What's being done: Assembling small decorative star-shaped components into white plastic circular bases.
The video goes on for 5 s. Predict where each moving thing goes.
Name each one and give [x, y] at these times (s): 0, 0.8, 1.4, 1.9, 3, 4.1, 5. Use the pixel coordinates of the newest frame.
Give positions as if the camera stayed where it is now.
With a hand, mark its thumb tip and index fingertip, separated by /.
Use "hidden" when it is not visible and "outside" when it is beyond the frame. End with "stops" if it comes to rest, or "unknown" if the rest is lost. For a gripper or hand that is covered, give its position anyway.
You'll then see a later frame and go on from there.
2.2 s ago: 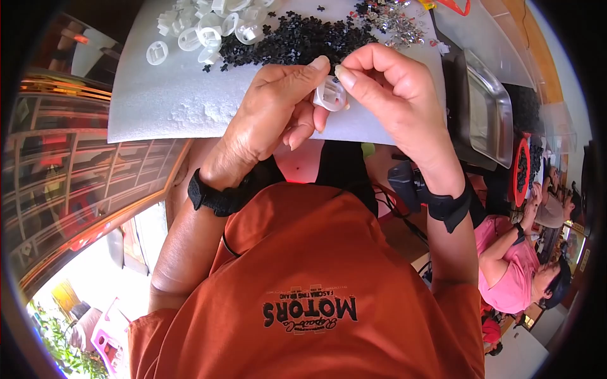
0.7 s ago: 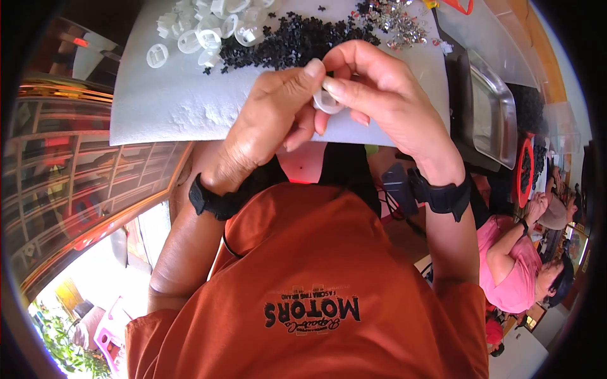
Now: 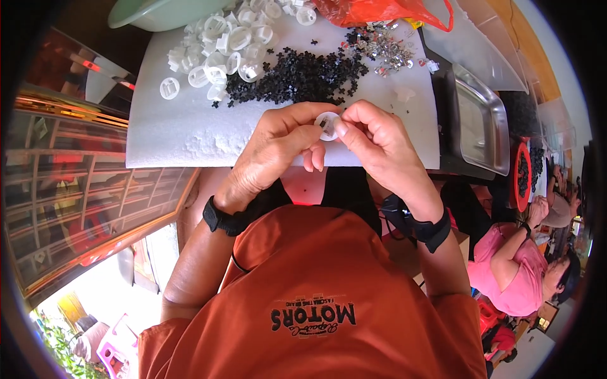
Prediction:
white plastic circular base: [328, 126] [321, 132] [398, 101] [488, 16] hidden hidden hidden
white plastic circular base: [404, 95] [404, 95] [404, 95] [404, 95] [378, 103] [331, 119] [329, 117]
left hand: [320, 126]/[336, 118] [319, 124]/[334, 125] [320, 118]/[331, 114] [320, 121]/[332, 115] [326, 117]/[334, 102] [319, 114]/[330, 97] [322, 116]/[332, 112]
right hand: [337, 123]/[344, 132] [332, 133]/[338, 139] [408, 102]/[413, 117] [504, 40]/[499, 40] [386, 95]/[394, 102] [386, 89]/[385, 96] [402, 84]/[395, 76]

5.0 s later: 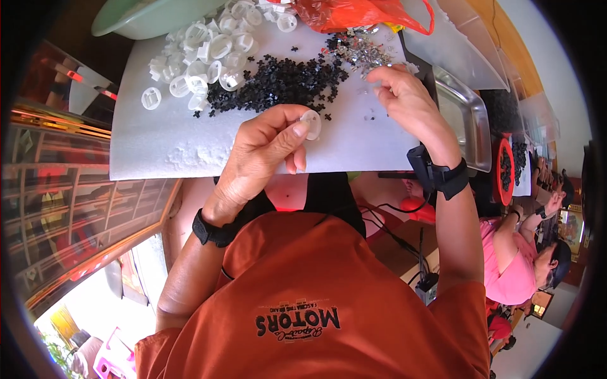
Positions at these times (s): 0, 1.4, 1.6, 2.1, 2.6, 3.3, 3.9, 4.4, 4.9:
small silver metal clip: hidden hidden hidden hidden [366, 101] [364, 99] [328, 111] [312, 119] [310, 120]
right hand: [383, 88]/[375, 80] [377, 91]/[373, 87] [379, 97]/[370, 91] [368, 93]/[374, 93] [374, 93]/[374, 90] [371, 96]/[374, 92] [335, 115]/[340, 113] [323, 121]/[323, 117] [326, 128]/[319, 122]

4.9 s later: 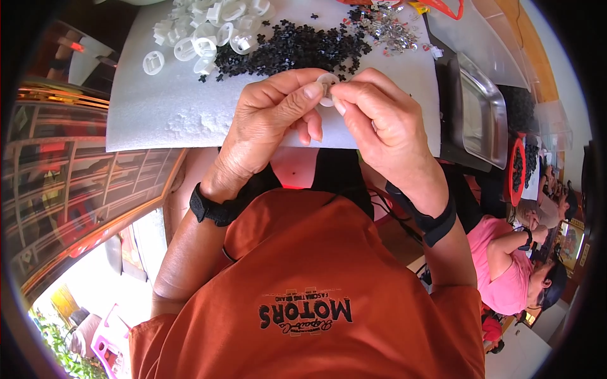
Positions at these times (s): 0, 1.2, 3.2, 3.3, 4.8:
white plastic circular base: [327, 89] [323, 84] [310, 74] stops
small silver metal clip: [327, 90] [320, 86] [312, 75] stops
left hand: [316, 85]/[330, 81] [325, 95]/[332, 79] [297, 74]/[313, 65] [297, 74]/[314, 65] [302, 75]/[318, 67]
right hand: [345, 101]/[339, 93] [335, 98]/[335, 92] [375, 85]/[376, 83] [376, 85]/[377, 82] [370, 93]/[371, 91]

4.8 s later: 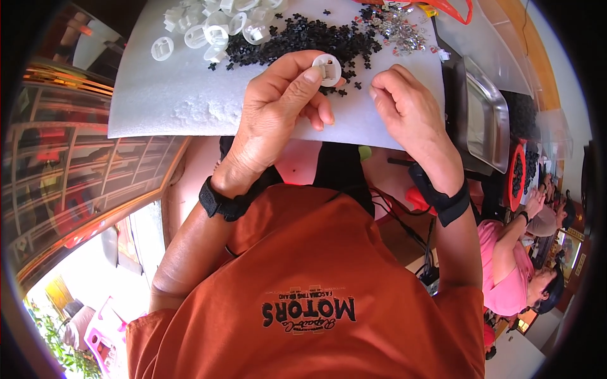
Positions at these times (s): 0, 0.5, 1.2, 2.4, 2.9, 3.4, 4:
small black star piece: hidden hidden [367, 78] [355, 83] [351, 87] [348, 89] [354, 87]
right hand: [378, 91]/[380, 89] [373, 88]/[377, 86] [374, 82]/[379, 79] [362, 84]/[368, 85] [358, 91]/[363, 90] [356, 96]/[360, 95] [360, 97]/[365, 96]

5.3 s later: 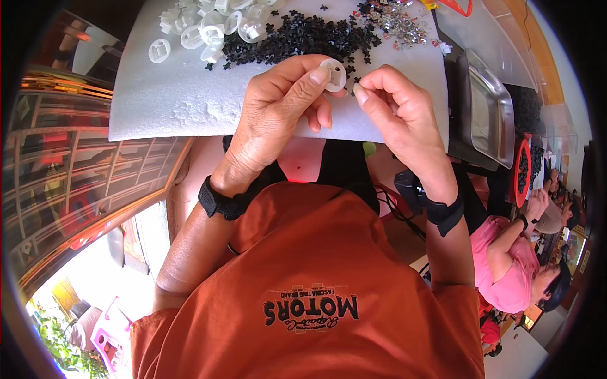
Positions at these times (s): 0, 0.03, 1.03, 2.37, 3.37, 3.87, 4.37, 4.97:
small black star piece: [356, 81] [356, 81] [353, 76] [352, 81] [341, 81] [337, 78] [334, 80] [335, 83]
right hand: [362, 95]/[365, 94] [361, 95]/[365, 95] [361, 77]/[358, 85] [360, 78]/[354, 82] [349, 77]/[348, 84] [345, 80]/[347, 82] [343, 85]/[350, 85] [345, 85]/[350, 88]

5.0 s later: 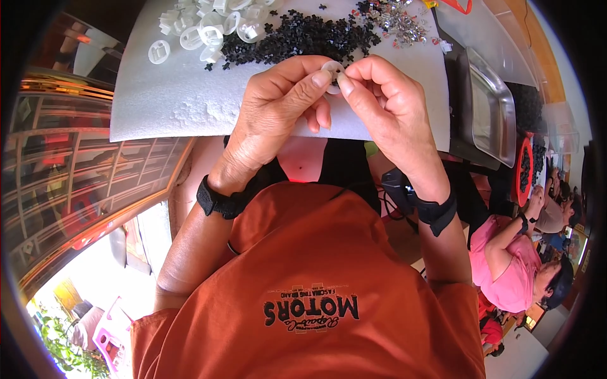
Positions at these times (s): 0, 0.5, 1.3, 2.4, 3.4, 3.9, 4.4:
right hand: [345, 84]/[350, 86] [344, 86]/[349, 89] [348, 95]/[352, 97] [341, 100]/[345, 102] [342, 102]/[344, 103] [344, 104]/[346, 104] [346, 105]/[351, 105]

